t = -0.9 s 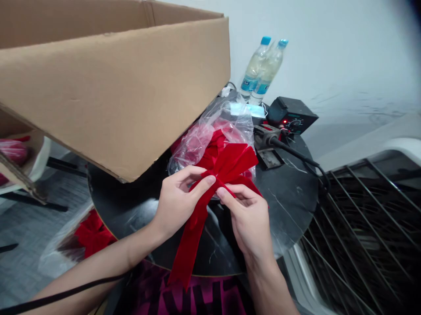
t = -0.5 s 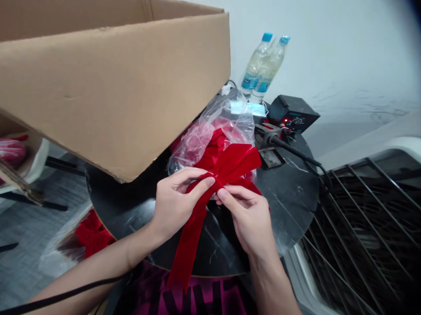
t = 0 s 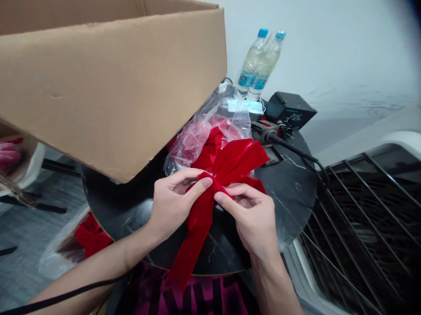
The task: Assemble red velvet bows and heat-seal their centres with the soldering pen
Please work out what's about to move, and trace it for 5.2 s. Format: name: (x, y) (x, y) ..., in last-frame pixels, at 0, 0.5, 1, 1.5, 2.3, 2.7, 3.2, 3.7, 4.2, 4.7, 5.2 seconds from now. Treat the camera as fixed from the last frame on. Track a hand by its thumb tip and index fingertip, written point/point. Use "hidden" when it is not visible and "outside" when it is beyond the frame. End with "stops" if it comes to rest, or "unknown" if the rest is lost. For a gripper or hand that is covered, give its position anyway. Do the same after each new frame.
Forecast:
red velvet bow: (214, 182) (215, 182) (215, 182) (218, 181) (217, 202) (214, 180) (214, 179) (215, 180) (213, 178) (213, 179) (210, 185)
left hand: (212, 178)/(211, 178) (211, 177)/(210, 177) (211, 176)/(207, 176) (213, 175)/(210, 177) (215, 195)/(205, 186) (211, 174)/(195, 168) (208, 173)/(188, 167) (209, 175)/(187, 167) (210, 172)/(185, 159) (211, 175)/(202, 157) (210, 184)/(205, 174)
right hand: (215, 194)/(222, 193) (218, 190)/(225, 192) (220, 189)/(227, 194) (224, 187)/(230, 194) (220, 207)/(230, 208) (221, 190)/(227, 195) (222, 188)/(226, 188) (222, 187)/(225, 189) (218, 188)/(222, 188) (218, 186)/(221, 190) (216, 194)/(219, 195)

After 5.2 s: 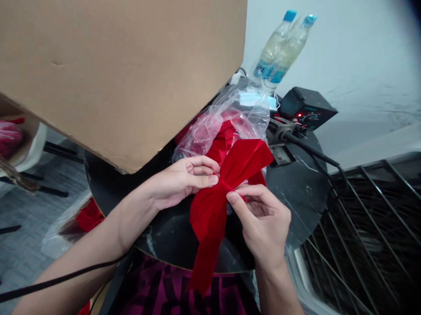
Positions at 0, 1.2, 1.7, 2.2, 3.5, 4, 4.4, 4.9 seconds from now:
red velvet bow: (223, 183) (231, 184) (234, 206) (223, 191) (221, 188) (217, 192) (219, 198) (219, 202)
left hand: (224, 181)/(218, 170) (233, 197)/(223, 172) (226, 181)/(220, 200) (227, 196)/(215, 192) (222, 192)/(208, 184) (219, 191)/(208, 189) (225, 201)/(216, 178) (228, 204)/(213, 179)
right hand: (229, 192)/(233, 194) (235, 190)/(240, 190) (246, 212)/(246, 212) (253, 244)/(260, 230) (241, 196)/(235, 192) (251, 215)/(244, 202) (249, 221)/(231, 218) (240, 212)/(226, 210)

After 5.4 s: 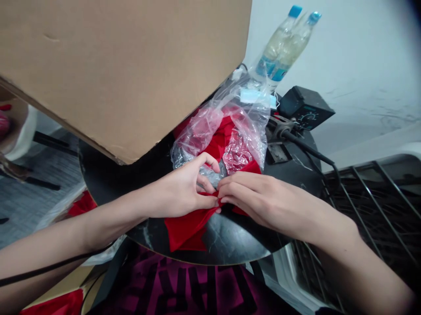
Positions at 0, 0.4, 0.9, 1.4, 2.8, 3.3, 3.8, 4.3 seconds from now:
red velvet bow: (218, 199) (220, 196) (217, 193) (218, 195) (224, 189) (220, 180) (223, 184) (228, 165)
left hand: (223, 205)/(218, 174) (224, 204)/(222, 171) (221, 200)/(217, 167) (224, 201)/(222, 170) (225, 195)/(219, 162) (224, 189)/(221, 161) (224, 188)/(220, 162) (231, 168)/(222, 138)
right hand: (231, 198)/(224, 204) (224, 196)/(223, 195) (222, 193)/(219, 192) (221, 193)/(221, 193) (236, 193)/(230, 184) (231, 186)/(232, 181) (240, 191)/(232, 194) (226, 183)/(220, 181)

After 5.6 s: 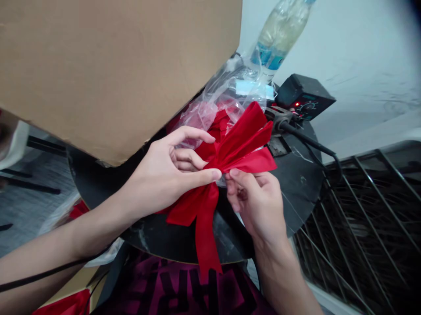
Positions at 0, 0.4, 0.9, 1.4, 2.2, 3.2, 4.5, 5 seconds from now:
red velvet bow: (221, 169) (218, 172) (223, 174) (223, 171) (220, 166) (212, 170) stops
black soldering pen: (301, 136) (301, 136) (301, 136) (301, 136) (301, 136) (330, 192) (277, 209) (276, 209)
left hand: (221, 177)/(215, 143) (218, 181)/(213, 149) (221, 173)/(231, 173) (220, 172)/(227, 165) (218, 167)/(220, 160) (212, 172)/(217, 165) stops
right hand: (229, 166)/(228, 183) (222, 172)/(224, 188) (228, 166)/(226, 186) (228, 165)/(229, 184) (285, 136)/(283, 147) (271, 165)/(275, 165) (243, 195)/(249, 189) (242, 192)/(247, 197)

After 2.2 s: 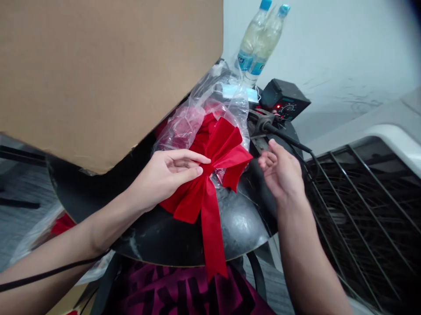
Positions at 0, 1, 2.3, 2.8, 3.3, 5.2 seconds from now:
red velvet bow: (209, 168) (202, 172) stops
black soldering pen: (284, 136) (305, 186) (258, 204) (258, 205) hidden hidden
left hand: (207, 169)/(209, 162) (202, 174)/(206, 167) (202, 175)/(207, 170) (201, 176)/(207, 170) (200, 175)/(207, 169) (197, 174)/(205, 166)
right hand: (268, 137)/(267, 147) (256, 164)/(259, 165) (231, 194)/(236, 189) (230, 192)/(235, 196) unknown

